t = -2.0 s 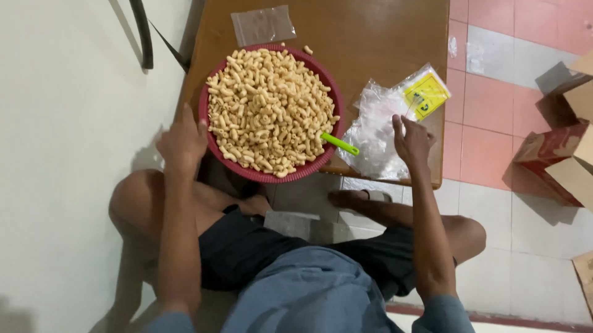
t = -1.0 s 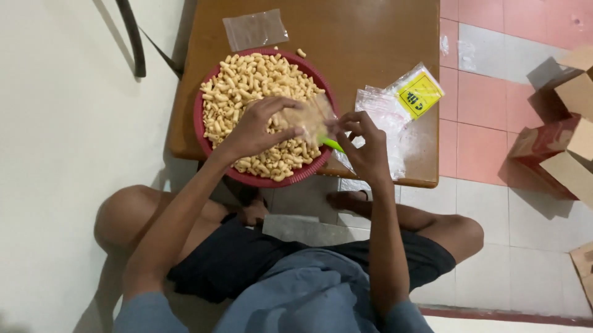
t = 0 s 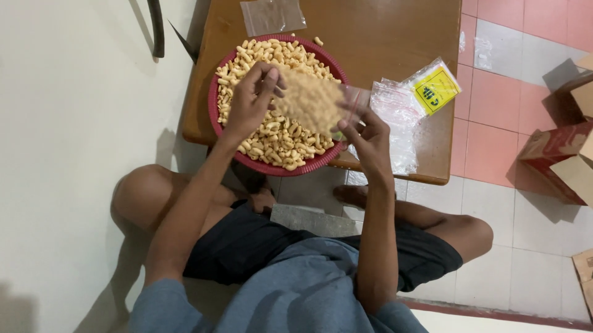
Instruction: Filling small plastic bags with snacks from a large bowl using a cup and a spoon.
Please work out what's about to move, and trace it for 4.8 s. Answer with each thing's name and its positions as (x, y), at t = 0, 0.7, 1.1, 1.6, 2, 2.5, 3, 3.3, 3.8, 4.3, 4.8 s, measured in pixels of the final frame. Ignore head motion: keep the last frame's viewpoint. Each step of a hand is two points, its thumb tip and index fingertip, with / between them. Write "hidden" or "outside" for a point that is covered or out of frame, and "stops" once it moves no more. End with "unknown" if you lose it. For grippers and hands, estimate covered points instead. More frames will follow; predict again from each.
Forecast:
small clear zip bag: (320, 102) (315, 108) (312, 111) (303, 109) (304, 120) (270, 86) (224, 79) (221, 79) (248, 74) (264, 86) (271, 89)
green plastic spoon: (338, 135) (338, 135) (338, 135) (338, 135) (338, 135) (338, 135) (338, 135) (345, 130) (341, 120) (343, 120) (354, 121)
left hand: (273, 72)/(281, 78) (276, 77)/(279, 80) (277, 76)/(281, 78) (309, 129)/(296, 63) (312, 151)/(323, 91) (291, 102)/(276, 56) (200, 57)/(219, 23) (190, 52)/(217, 27) (274, 89)/(251, 41) (290, 104)/(261, 56) (294, 108)/(266, 55)
right hand: (339, 121)/(343, 102) (347, 124)/(340, 108) (332, 135)/(340, 105) (317, 143)/(330, 99) (305, 145)/(310, 103) (346, 119)/(348, 102) (346, 146)/(352, 120) (351, 138)/(354, 129) (343, 121)/(347, 118) (349, 125)/(354, 119) (362, 128)/(367, 121)

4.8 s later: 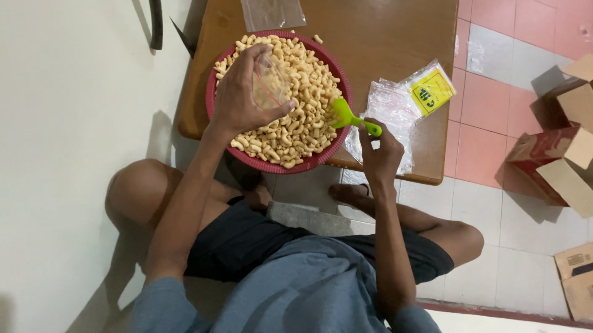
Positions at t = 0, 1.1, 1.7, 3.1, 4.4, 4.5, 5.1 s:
small clear zip bag: (271, 85) (286, 94) (289, 98) (221, 60) (260, 75) (263, 77) (278, 89)
green plastic spoon: (354, 119) (371, 127) (336, 102) (344, 99) (350, 109) (350, 109) (358, 113)
left hand: (294, 105)/(267, 50) (306, 116)/(285, 66) (309, 121)/(290, 69) (254, 71)/(223, 16) (290, 94)/(259, 42) (292, 96)/(262, 43) (304, 108)/(276, 54)
right hand: (360, 127)/(365, 120) (394, 140)/(391, 135) (372, 127)/(368, 124) (358, 109)/(363, 103) (374, 120)/(371, 117) (374, 120)/(371, 116) (386, 126)/(382, 123)

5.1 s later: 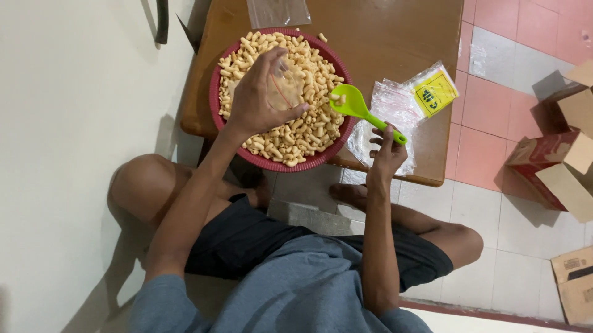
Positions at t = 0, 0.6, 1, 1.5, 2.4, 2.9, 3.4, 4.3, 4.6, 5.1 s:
small clear zip bag: (284, 88) (291, 92) (283, 83) (270, 73) (273, 76) (273, 78) (277, 80) (287, 91) (290, 92) (283, 83)
green plastic spoon: (366, 114) (353, 100) (364, 90) (352, 80) (350, 84) (353, 90) (360, 99) (374, 102) (364, 92) (370, 84)
left hand: (310, 107)/(284, 53) (317, 109)/(292, 62) (308, 95)/(281, 47) (299, 90)/(269, 38) (302, 94)/(272, 42) (301, 95)/(273, 44) (303, 98)/(277, 47) (312, 107)/(285, 55) (312, 107)/(287, 58) (308, 97)/(280, 49)
right hand: (390, 127)/(386, 124) (379, 124)/(378, 113) (377, 117)/(385, 105) (360, 93)/(363, 83) (361, 92)/(363, 85) (371, 94)/(369, 91) (383, 103)/(380, 101) (403, 113)/(398, 109) (398, 109)/(390, 102) (381, 104)/(387, 95)

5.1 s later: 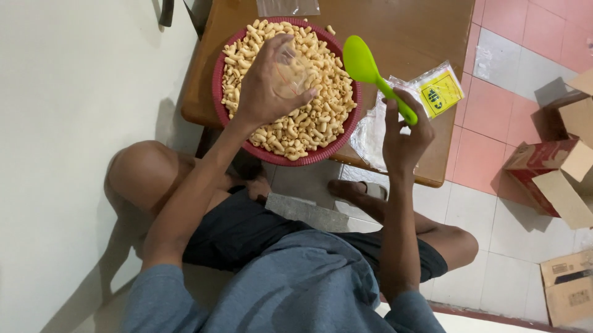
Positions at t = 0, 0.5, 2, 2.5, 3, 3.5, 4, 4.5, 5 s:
small clear zip bag: (291, 74) (279, 63) (287, 76) (285, 71) (282, 71) (281, 72) (281, 66) (284, 61) (284, 60)
green plastic spoon: (379, 80) (351, 95) (340, 73) stops
left hand: (316, 90)/(290, 39) (309, 81)/(281, 30) (314, 92)/(288, 38) (314, 89)/(283, 35) (310, 94)/(284, 40) (313, 96)/(288, 34) (313, 86)/(287, 30) (315, 80)/(289, 29) (313, 78)/(288, 28)
right hand: (390, 101)/(396, 93) (358, 116)/(362, 104) (298, 159)/(311, 124) (307, 123)/(321, 90) (356, 37)/(354, 31) (337, 26)/(327, 7) (333, 27)/(327, 12) outside/(324, 13) outside/(321, 24)

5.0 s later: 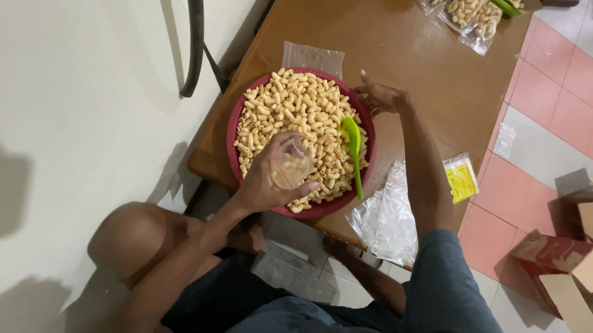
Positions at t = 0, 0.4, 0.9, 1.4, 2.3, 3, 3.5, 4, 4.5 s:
small clear zip bag: (292, 164) (293, 166) (301, 179) (285, 170) (252, 181) (268, 184) (277, 187) (272, 183) (270, 185)
green plastic spoon: (355, 154) (355, 154) (355, 154) (355, 154) (355, 154) (355, 154) (352, 176) (356, 176) (363, 183)
left hand: (318, 189)/(302, 133) (319, 191)/(301, 135) (325, 197)/(309, 149) (312, 191)/(289, 138) (286, 198)/(257, 148) (297, 204)/(276, 154) (306, 215)/(286, 155) (299, 207)/(278, 150) (298, 212)/(277, 152)
right hand: (360, 68)/(346, 94) (372, 93)/(374, 91) (317, 174)/(319, 160) (333, 210)/(334, 221) (317, 233)/(315, 231) (344, 215)/(362, 206) (349, 217)/(356, 206) (361, 202)/(365, 197) (374, 204)/(375, 199)

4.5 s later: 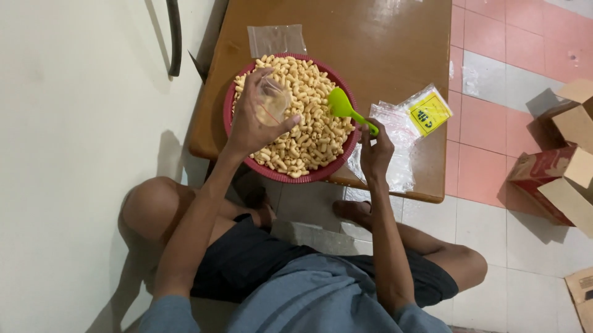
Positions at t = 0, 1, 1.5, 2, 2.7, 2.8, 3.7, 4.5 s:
small clear zip bag: (272, 103) (274, 104) (274, 101) (277, 102) (291, 110) (293, 111) (260, 91) (290, 110)
green plastic spoon: (352, 113) (353, 117) (357, 118) (359, 121) (370, 117) (363, 117) (370, 142) (362, 136)
left hand: (302, 122)/(272, 71) (302, 122)/(274, 75) (302, 120)/(275, 74) (302, 118)/(277, 76) (314, 126)/(286, 81) (315, 126)/(287, 83) (290, 100)/(258, 61) (318, 135)/(290, 83)
right hand: (366, 125)/(366, 120) (370, 124)/(369, 121) (379, 127)/(375, 124) (382, 132)/(379, 128) (410, 135)/(400, 131) (406, 135)/(396, 129) (386, 144)/(389, 142) (380, 141)/(378, 139)

